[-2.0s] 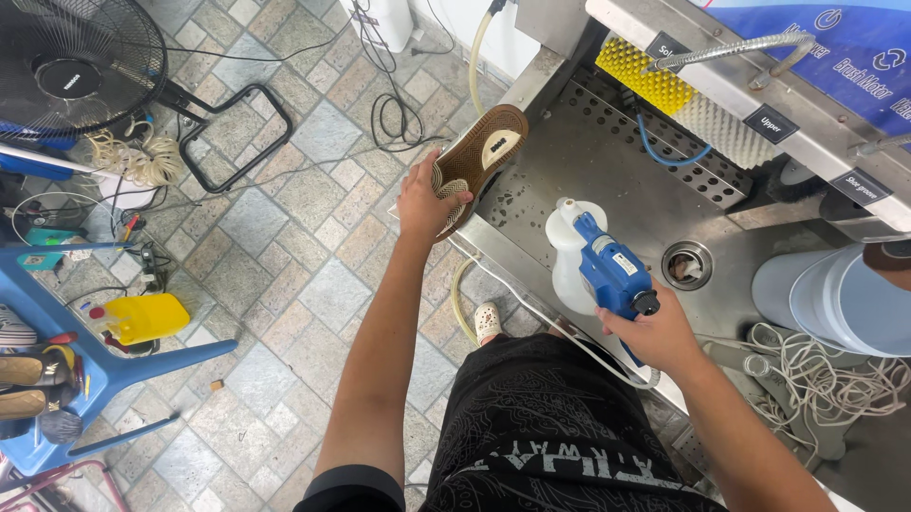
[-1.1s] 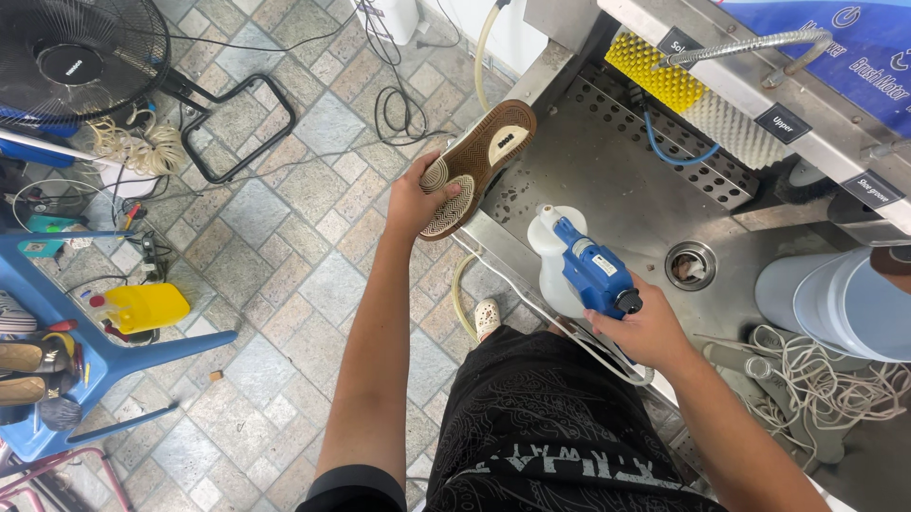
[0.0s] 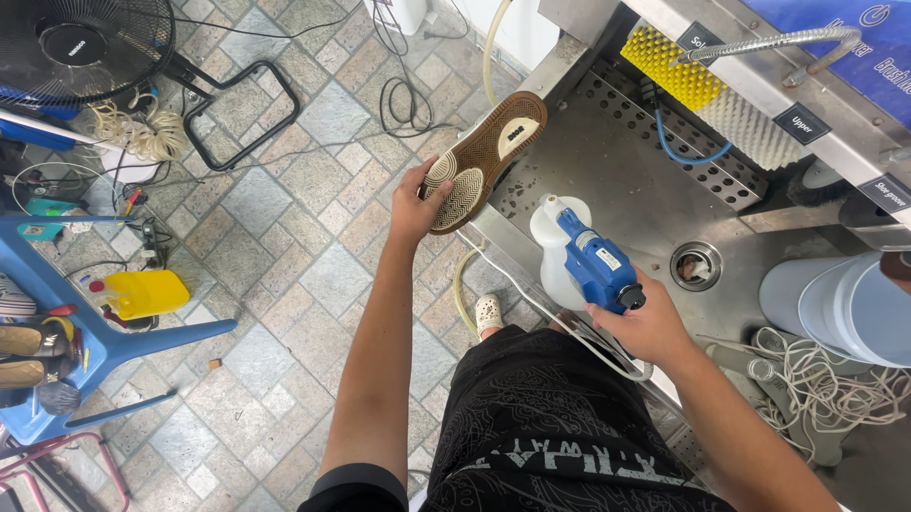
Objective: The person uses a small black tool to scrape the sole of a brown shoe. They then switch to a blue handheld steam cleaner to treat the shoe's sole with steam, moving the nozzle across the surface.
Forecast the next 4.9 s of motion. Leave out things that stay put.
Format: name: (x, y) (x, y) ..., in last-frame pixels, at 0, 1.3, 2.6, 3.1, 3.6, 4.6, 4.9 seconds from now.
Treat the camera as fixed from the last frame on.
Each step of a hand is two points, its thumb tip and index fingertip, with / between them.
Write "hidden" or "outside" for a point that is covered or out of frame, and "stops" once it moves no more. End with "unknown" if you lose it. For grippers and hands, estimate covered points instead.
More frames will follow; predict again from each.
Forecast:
left hand: (452, 183)/(435, 155) (457, 185)/(441, 157) (449, 192)/(444, 156) (449, 193)/(443, 157) (444, 194)/(442, 156) (438, 185)/(442, 156) (434, 174)/(444, 156)
right hand: (592, 309)/(595, 274) (581, 307)/(588, 270) (575, 300)/(577, 273) (575, 304)/(576, 266) (577, 305)/(579, 270) (576, 311)/(580, 285) (577, 314)/(579, 290)

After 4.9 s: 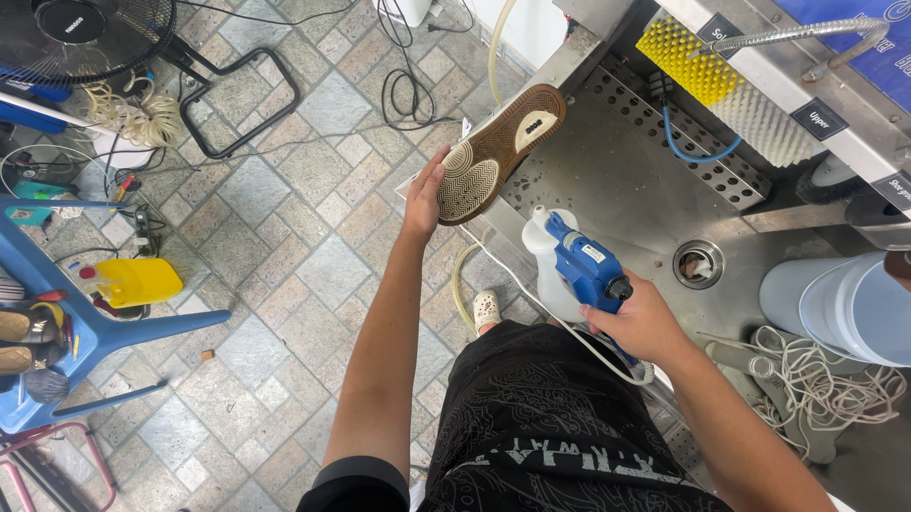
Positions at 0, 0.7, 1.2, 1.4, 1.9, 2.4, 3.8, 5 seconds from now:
brown-soled shoe: (495, 151) (495, 149) (495, 149) (496, 149) (496, 151) (495, 148) (443, 165) (457, 166)
blue handheld steam cleaner with white tank: (582, 265) (586, 261) (582, 263) (580, 264) (582, 265) (584, 270) (609, 267) (597, 252)
left hand: (440, 165)/(449, 147) (434, 159)/(445, 146) (438, 159)/(447, 146) (439, 159)/(447, 146) (445, 162)/(449, 146) (459, 164)/(446, 138) (418, 161)/(364, 159) (450, 183)/(400, 149)
right hand: (583, 309)/(585, 285) (586, 308)/(588, 280) (585, 309)/(587, 281) (583, 311)/(586, 283) (583, 311)/(585, 282) (586, 317)/(588, 288) (601, 315)/(600, 298) (591, 296)/(596, 277)

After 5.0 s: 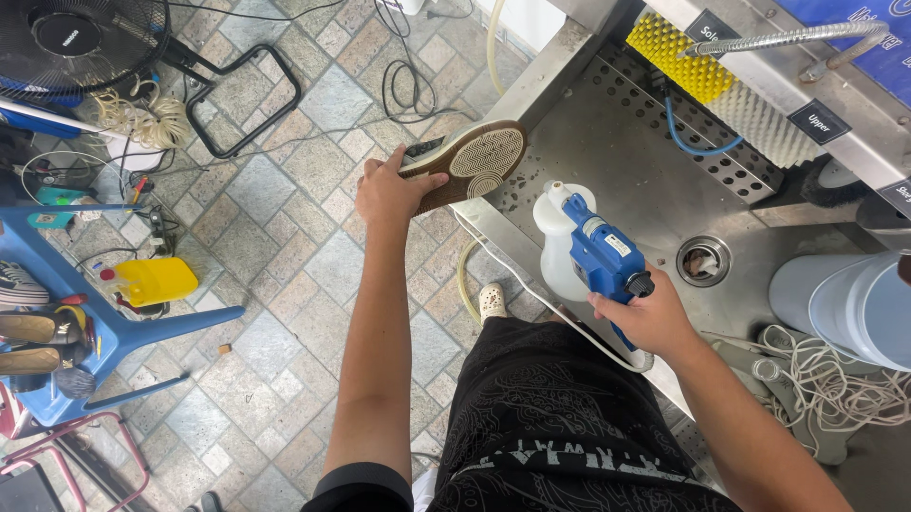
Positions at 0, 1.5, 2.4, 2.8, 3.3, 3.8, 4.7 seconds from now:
blue handheld steam cleaner with white tank: (599, 253) (591, 249) (594, 253) (589, 258) (583, 253) stops
left hand: (451, 183)/(401, 149) (454, 185)/(402, 153) (461, 193)/(411, 168) (464, 189)/(418, 157) stops
right hand: (593, 298)/(598, 278) (586, 295)/(591, 279) (589, 298)/(592, 272) (585, 306)/(589, 283) (582, 300)/(587, 280) (581, 296)/(583, 287) (583, 299)/(584, 295)

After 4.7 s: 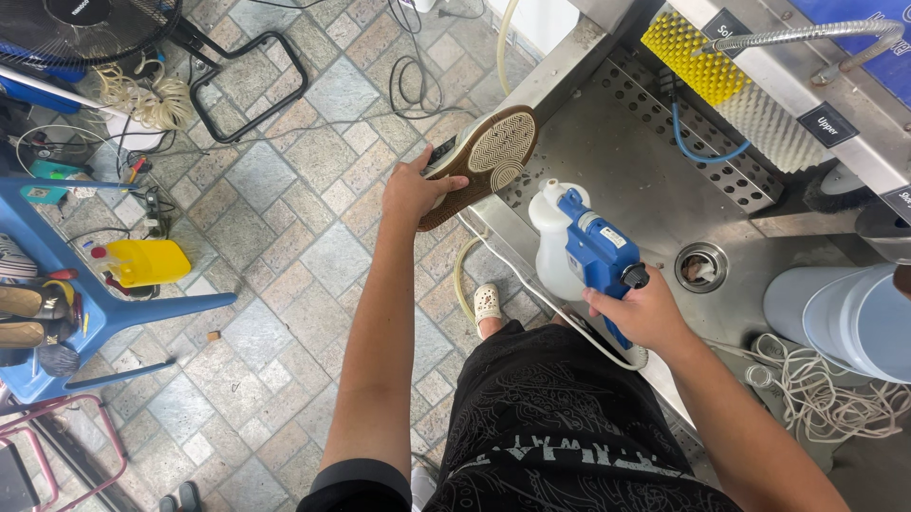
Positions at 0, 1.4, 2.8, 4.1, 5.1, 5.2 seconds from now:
brown-soled shoe: (475, 164) (489, 155) (491, 148) stops
blue handheld steam cleaner with white tank: (595, 247) (596, 270) (623, 282) (625, 276) (619, 279) (619, 280)
left hand: (470, 186)/(429, 147) (475, 178)/(450, 143) (490, 211)/(447, 151) stops
right hand: (590, 295)/(591, 291) (581, 309)/(585, 286) (618, 327)/(621, 325) (616, 320)/(618, 318) stops

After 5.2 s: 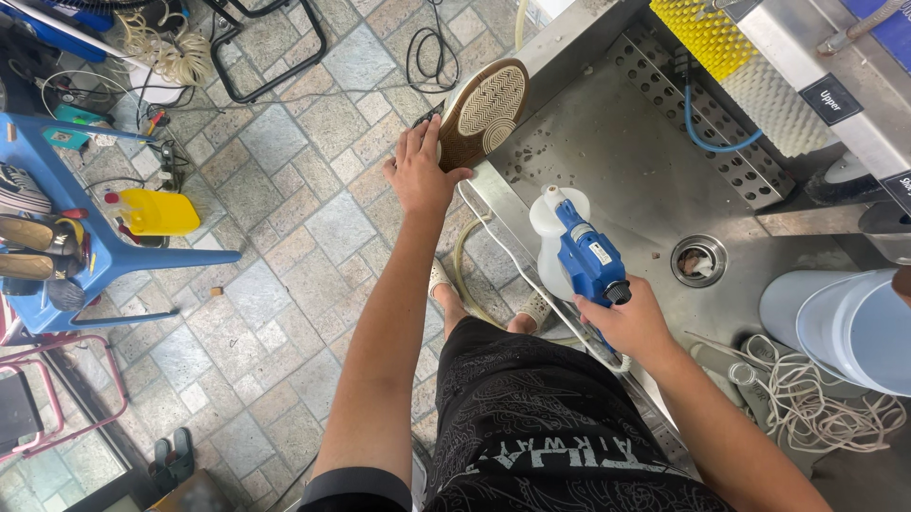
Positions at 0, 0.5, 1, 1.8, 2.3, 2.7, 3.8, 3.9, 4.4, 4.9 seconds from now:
blue handheld steam cleaner with white tank: (585, 257) (586, 254) (579, 259) (573, 255) (572, 254) (575, 253) (563, 248) (562, 247) (566, 247) (572, 245)

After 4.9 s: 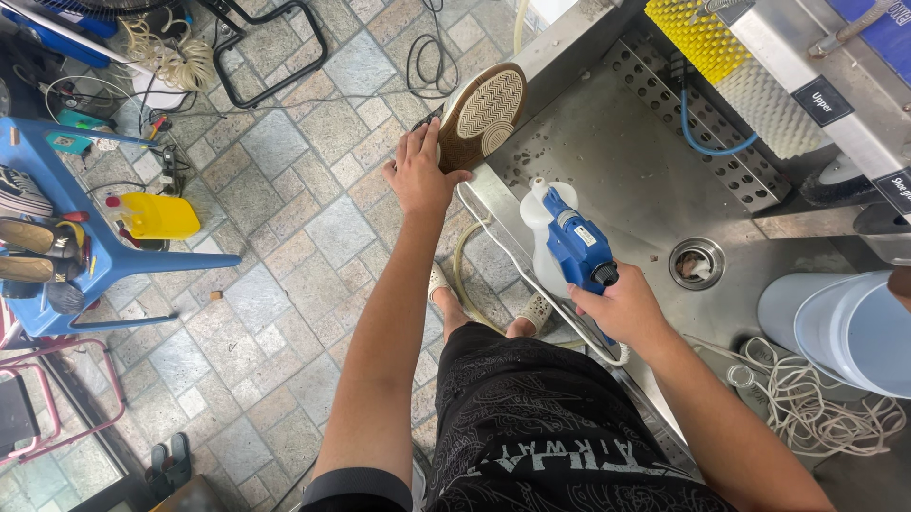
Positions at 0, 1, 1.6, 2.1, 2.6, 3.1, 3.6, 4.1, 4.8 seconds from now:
blue handheld steam cleaner with white tank: (572, 245) (571, 244) (594, 228) (582, 230) (565, 231) (560, 231) stops
right hand: (572, 289)/(578, 285) (572, 290)/(577, 284) (579, 272)/(578, 272) (576, 274)/(578, 275) (569, 275)/(575, 273) (565, 277)/(571, 269) stops

